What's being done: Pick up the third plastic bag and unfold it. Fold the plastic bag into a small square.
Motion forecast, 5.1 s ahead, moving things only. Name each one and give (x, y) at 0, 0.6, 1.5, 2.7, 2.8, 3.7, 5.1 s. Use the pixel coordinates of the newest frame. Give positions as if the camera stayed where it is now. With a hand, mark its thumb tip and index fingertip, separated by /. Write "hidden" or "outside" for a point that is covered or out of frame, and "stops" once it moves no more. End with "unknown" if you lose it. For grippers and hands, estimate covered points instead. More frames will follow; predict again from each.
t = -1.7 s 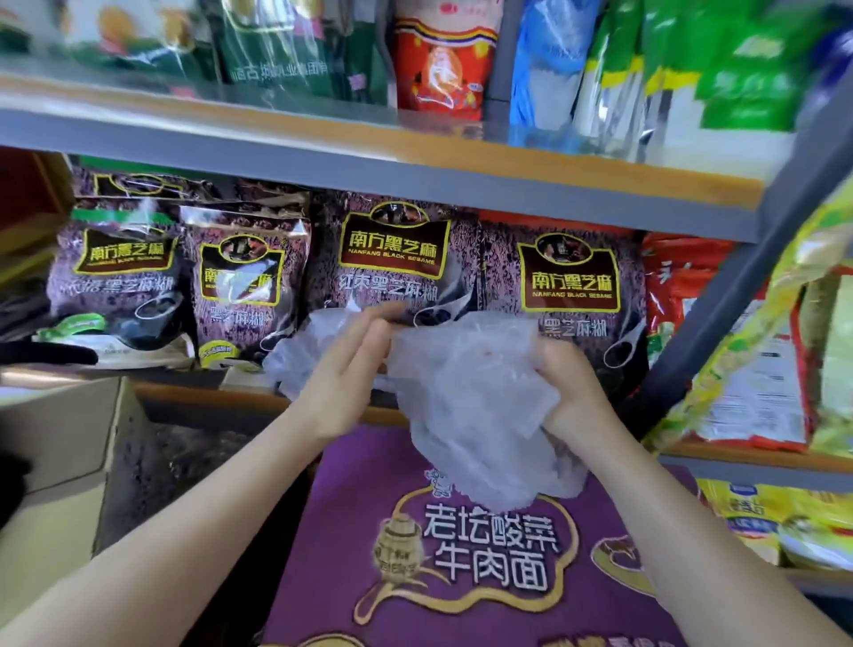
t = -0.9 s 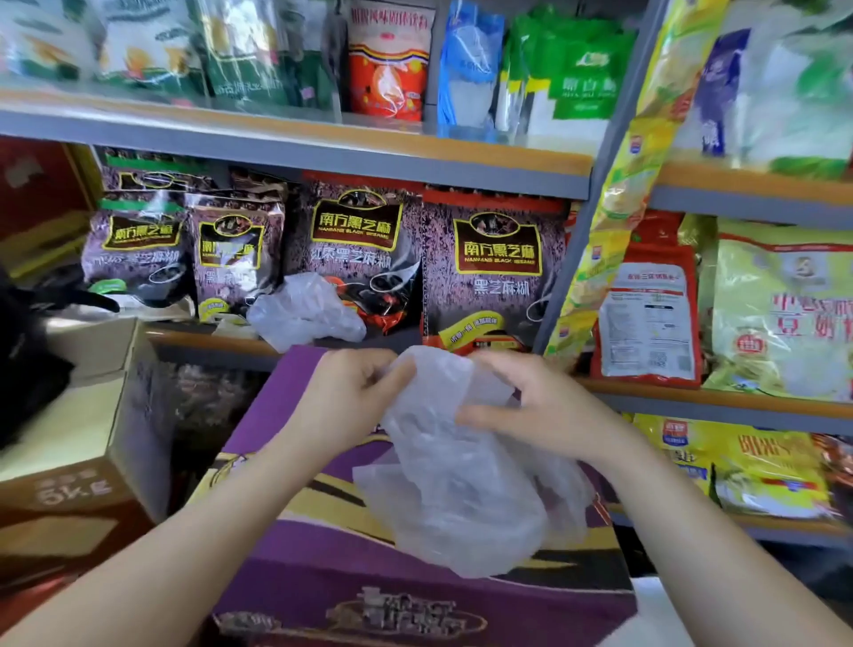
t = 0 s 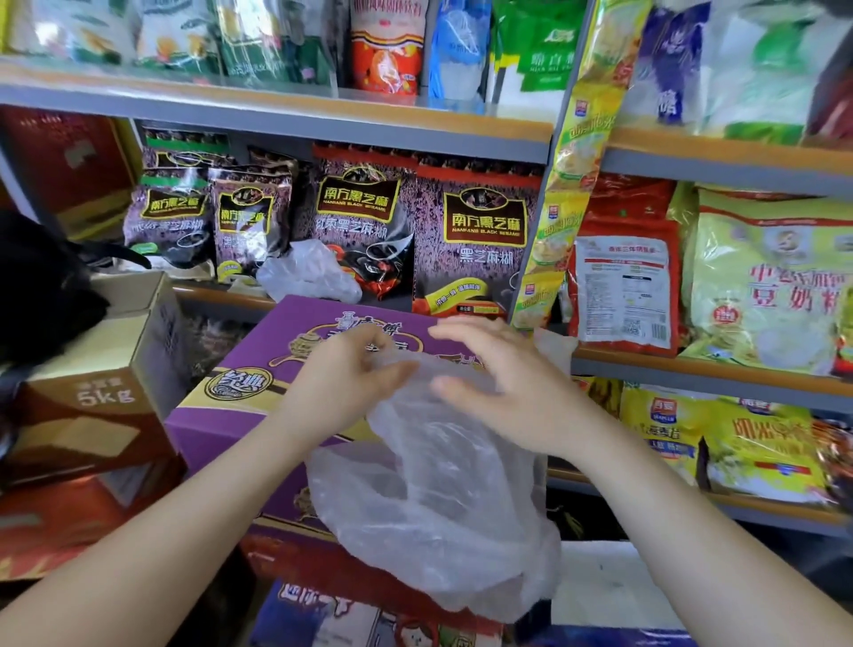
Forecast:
translucent white plastic bag: (446, 487) (475, 429) (456, 449) (475, 431) (477, 436) (406, 424) (279, 375)
left hand: (412, 356)/(392, 362) (421, 390)/(419, 335) (416, 339)/(396, 328) (369, 388)/(356, 393) (372, 397)/(380, 406) (278, 378)/(314, 315) (278, 249)/(266, 273)
right hand: (427, 366)/(422, 313) (504, 332)/(493, 311) (413, 346)/(409, 336) (537, 331)/(533, 332) (538, 329)/(530, 334) (450, 275)/(452, 290) (330, 353)/(339, 292)

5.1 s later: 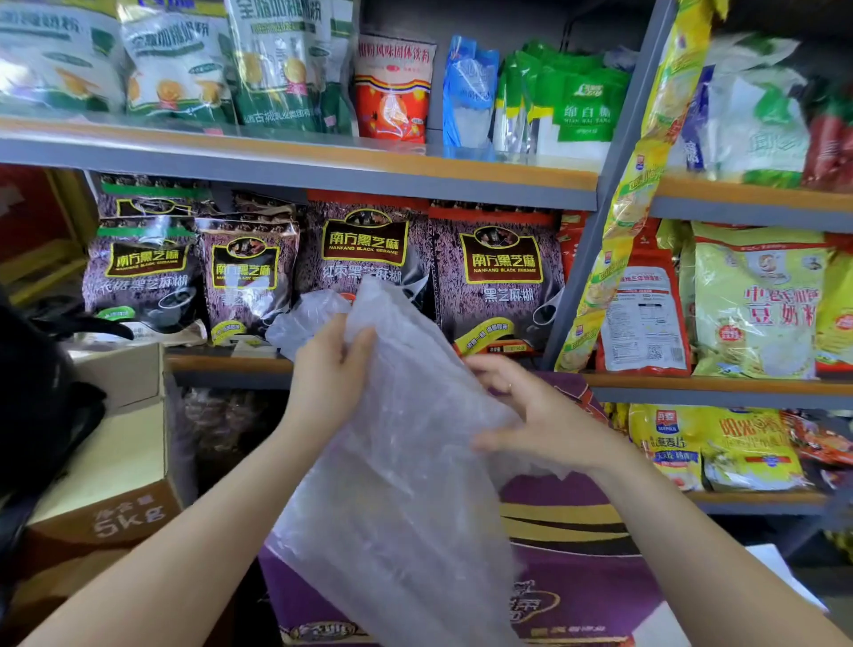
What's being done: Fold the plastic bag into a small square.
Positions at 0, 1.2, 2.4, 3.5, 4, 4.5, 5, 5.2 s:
translucent white plastic bag: (400, 474) (367, 505) (376, 526) (423, 550) (413, 555) (424, 559) (437, 555) (449, 552)
left hand: (367, 323)/(356, 352) (355, 340)/(342, 368) (475, 441)/(443, 438) (461, 411)/(435, 411) (486, 428)/(465, 432) (488, 450)/(453, 460) (468, 426)/(438, 427) (471, 415)/(449, 416)
right hand: (463, 442)/(450, 367) (356, 386)/(375, 360) (575, 469)/(557, 467) (594, 426)/(586, 393) (583, 413)/(585, 399) (560, 404)/(594, 438) (515, 413)/(504, 402) (480, 446)/(486, 427)

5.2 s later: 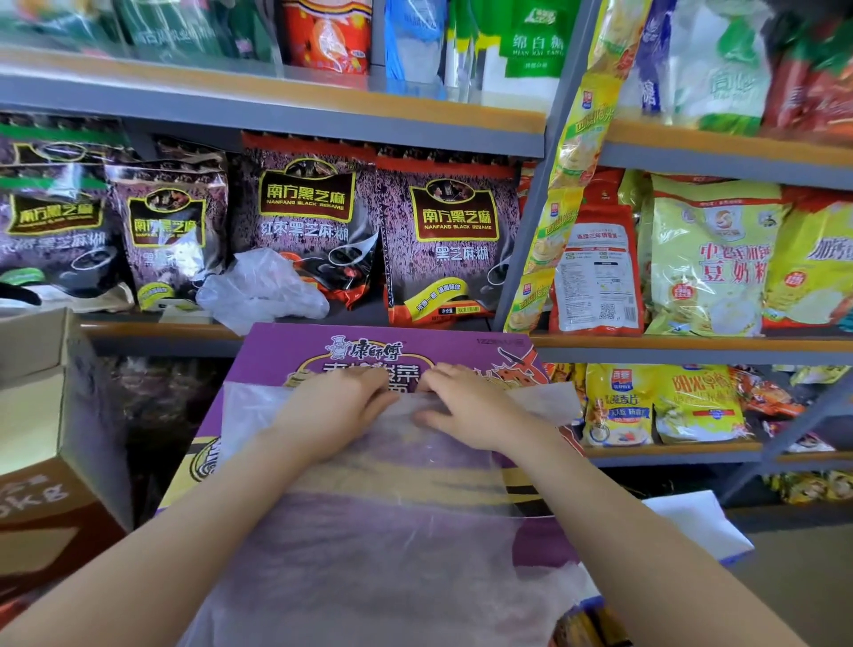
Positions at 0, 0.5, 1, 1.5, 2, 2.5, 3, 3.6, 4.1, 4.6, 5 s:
translucent white plastic bag: (373, 520) (367, 514) (341, 473) (332, 490) (324, 493) (343, 488) (315, 451) (317, 448) (320, 461) (323, 475) (342, 463)
left hand: (399, 381)/(379, 381) (319, 381)/(292, 385) (307, 320)/(294, 330) (421, 388)/(410, 355) (402, 378)/(376, 341) (276, 352)/(246, 346) (274, 284)/(277, 288) (287, 285)/(292, 289) (288, 293)/(303, 319) (257, 305)/(239, 341) (298, 347)/(269, 292)
right hand: (411, 412)/(421, 392) (439, 403)/(455, 398) (449, 358)/(484, 371) (484, 404)/(514, 409) (540, 404)/(554, 420) (396, 380)/(401, 360) (373, 329)/(381, 330) (354, 335)/(366, 336) (319, 306)/(319, 309) (408, 378)/(427, 387) (418, 352)/(431, 355)

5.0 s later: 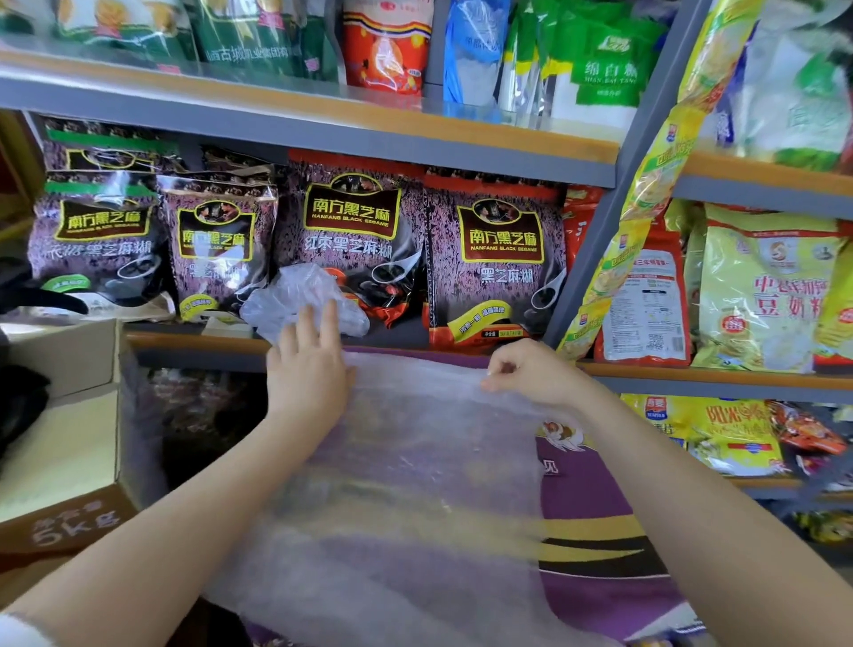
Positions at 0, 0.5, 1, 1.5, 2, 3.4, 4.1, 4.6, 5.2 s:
translucent white plastic bag: (400, 500) (394, 504) (375, 514) (376, 507) (376, 514) (383, 515) (400, 507) (389, 515) (411, 500)
left hand: (354, 374)/(327, 315) (457, 448)/(431, 383) (446, 404)/(401, 383) (485, 415)/(446, 361) (485, 415)/(466, 389) (457, 405)/(450, 400) (496, 401)/(476, 362) (441, 378)/(415, 379) (427, 363)/(402, 381)
right hand: (478, 385)/(496, 390) (480, 376)/(495, 386) (494, 415)/(519, 414) (571, 413)/(610, 434) (598, 460)/(587, 441) (599, 415)/(613, 411) (590, 420)/(601, 415) (538, 431)/(548, 433) (584, 371)/(603, 400)

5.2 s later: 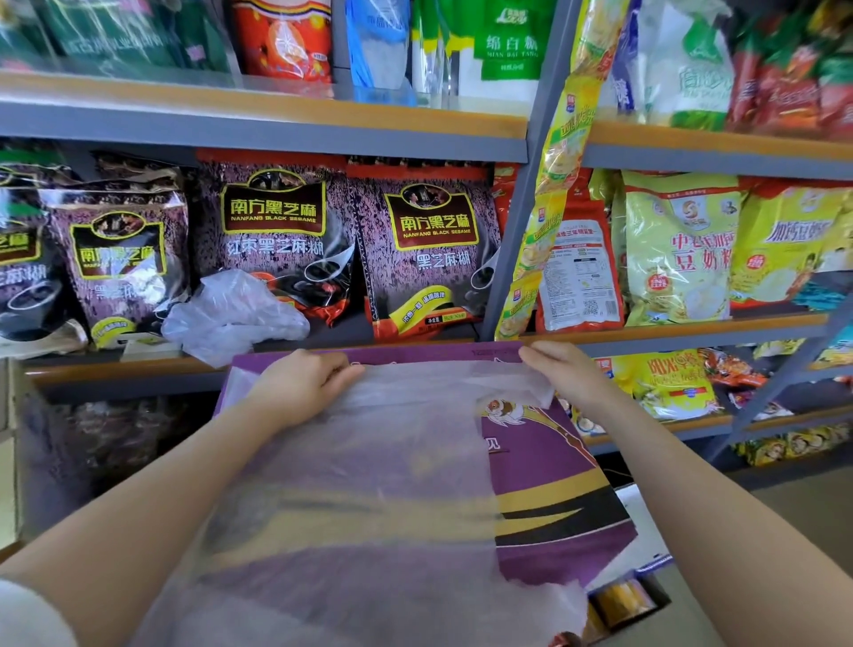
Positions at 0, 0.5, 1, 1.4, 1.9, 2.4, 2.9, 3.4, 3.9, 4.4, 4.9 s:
translucent white plastic bag: (360, 500) (359, 515) (351, 509) (303, 480) (349, 497) (368, 502) (359, 530) (338, 528) (326, 525) (329, 523) (355, 531)
left hand: (362, 359)/(339, 381) (319, 364)/(330, 347) (247, 366)/(237, 390) (211, 303)/(211, 312) (257, 321)/(272, 330) (278, 338)/(285, 350) (438, 384)/(427, 370) (413, 388)/(411, 390) (465, 386)/(463, 402) (468, 383)/(452, 404) (418, 392)/(387, 398)
right hand: (517, 346)/(537, 372) (427, 390)/(421, 372) (362, 399)/(367, 348) (332, 324)/(333, 315) (390, 380)/(417, 378) (440, 430)/(455, 415) (437, 399)/(456, 421) (510, 418)/(499, 378) (514, 426)/(534, 357) (537, 371)/(521, 374) (535, 393)/(556, 403)

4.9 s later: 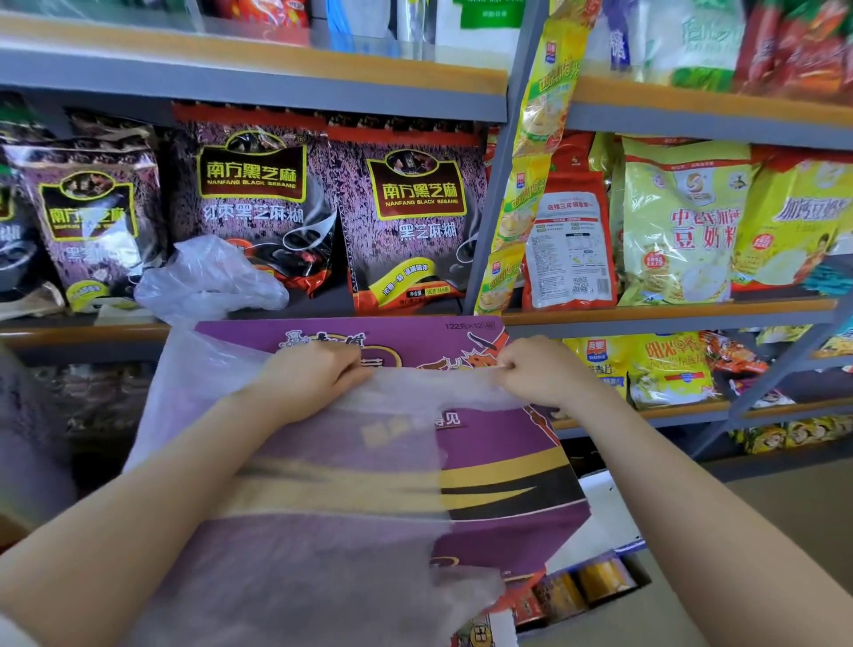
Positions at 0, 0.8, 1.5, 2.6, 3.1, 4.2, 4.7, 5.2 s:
translucent white plastic bag: (307, 500) (240, 516) (336, 480) (334, 500) (311, 471) (304, 403) (336, 413) (358, 419)
left hand: (379, 364)/(351, 370) (230, 353)/(209, 362) (276, 333)/(268, 344) (279, 425)/(269, 347) (210, 615)/(260, 515) (363, 506)/(362, 379) (413, 503)/(413, 407) (404, 469)/(416, 435)
right hand: (503, 370)/(522, 381) (371, 347)/(388, 355) (454, 333)/(480, 360) (455, 366)/(483, 334) (364, 604)/(338, 505) (435, 451)/(415, 407) (581, 461)/(512, 408) (597, 466)/(591, 442)

